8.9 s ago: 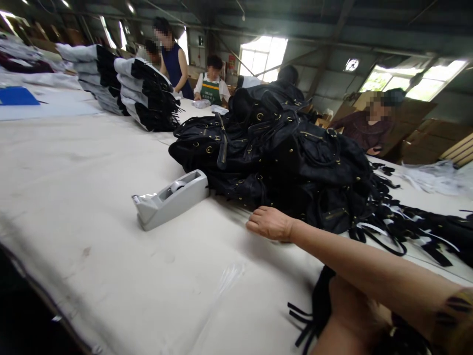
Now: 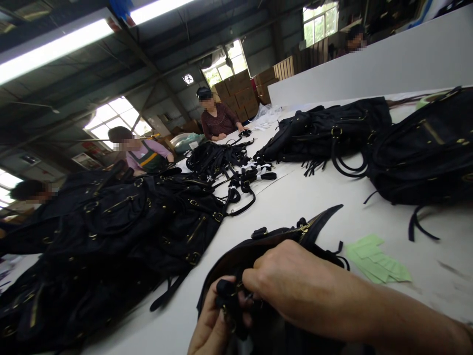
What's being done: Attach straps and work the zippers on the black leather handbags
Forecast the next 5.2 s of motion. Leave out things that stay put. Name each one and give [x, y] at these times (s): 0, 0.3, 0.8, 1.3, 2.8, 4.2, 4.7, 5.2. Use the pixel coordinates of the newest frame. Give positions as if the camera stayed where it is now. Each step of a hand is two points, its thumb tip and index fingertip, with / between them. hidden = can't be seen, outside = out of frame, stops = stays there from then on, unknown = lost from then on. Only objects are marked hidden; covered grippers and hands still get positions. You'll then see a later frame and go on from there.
black leather handbag: [273, 296] [275, 305] [269, 301] [269, 300] [271, 299] [263, 308] [272, 303] [274, 304]
thin plastic tag fastener: hidden hidden [235, 287] hidden hidden hidden hidden [214, 310]
black strap with brass clasps: hidden [226, 297] [232, 303] [239, 309] hidden [220, 313] hidden hidden
right hand: [260, 294]/[263, 298] [262, 284]/[264, 292] [252, 283]/[257, 292] [252, 288]/[260, 300] [252, 304]/[260, 310] [272, 324]/[261, 338] [217, 316]/[210, 317] [220, 312]/[221, 317]

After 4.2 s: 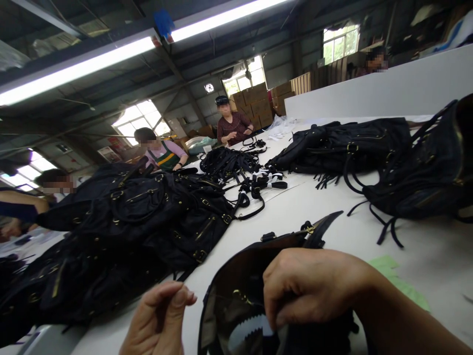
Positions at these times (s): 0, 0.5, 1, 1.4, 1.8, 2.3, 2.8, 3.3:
black leather handbag: [273, 306] [283, 301] [281, 308] [281, 325] [283, 326] [278, 327] [272, 325] [272, 329]
thin plastic tag fastener: hidden hidden [223, 304] [223, 302] [223, 301] [221, 311] [224, 313] [217, 317]
right hand: [281, 322]/[270, 333] [231, 304]/[225, 304] [228, 307]/[229, 313] [234, 293]/[238, 301] [237, 300]/[237, 306] [232, 312]/[240, 315] [233, 315]/[239, 320] [229, 318]/[234, 321]

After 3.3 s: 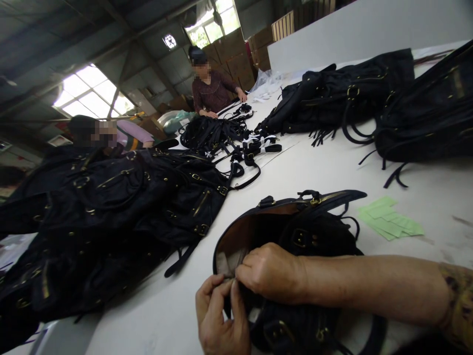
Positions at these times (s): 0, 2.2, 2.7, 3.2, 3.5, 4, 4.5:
black leather handbag: [287, 278] hidden [277, 294] [286, 268] [281, 249] [271, 211] [308, 225]

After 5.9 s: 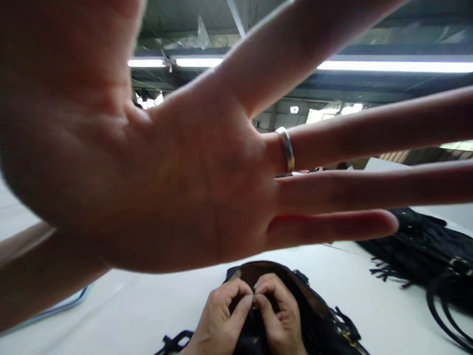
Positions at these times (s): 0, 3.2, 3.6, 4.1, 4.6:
black leather handbag: [270, 316] [277, 293] [241, 272] [243, 279] [251, 284]
left hand: [253, 295]/[251, 311] [329, 250]/[322, 248] [305, 249]/[313, 256] [314, 264]/[328, 269] [284, 274]/[280, 275]
right hand: [262, 296]/[261, 305] [355, 236]/[337, 234] [346, 246]/[335, 234] [356, 254]/[347, 239] [345, 254]/[345, 246]

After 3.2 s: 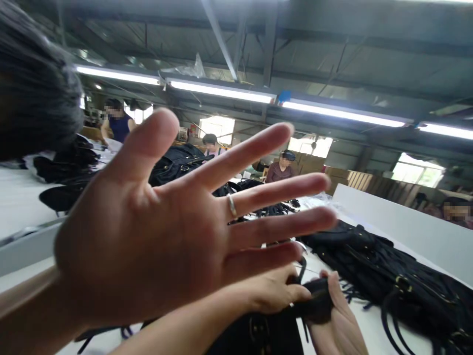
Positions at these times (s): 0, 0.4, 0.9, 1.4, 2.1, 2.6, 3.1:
black leather handbag: [255, 330] [220, 307] [222, 315] [230, 321] [272, 333] [220, 322] [241, 322]
left hand: [302, 283]/[297, 281] [283, 281]/[290, 289] [289, 298]/[301, 303] [262, 310]/[259, 310] [291, 316]/[298, 305] [284, 316]/[280, 315] [261, 320]/[270, 315]
right hand: [324, 270]/[311, 266] [318, 278]/[309, 266] [325, 287]/[318, 272] [316, 286]/[315, 279] [325, 295]/[323, 284] [320, 293]/[316, 269] [307, 283]/[304, 268]

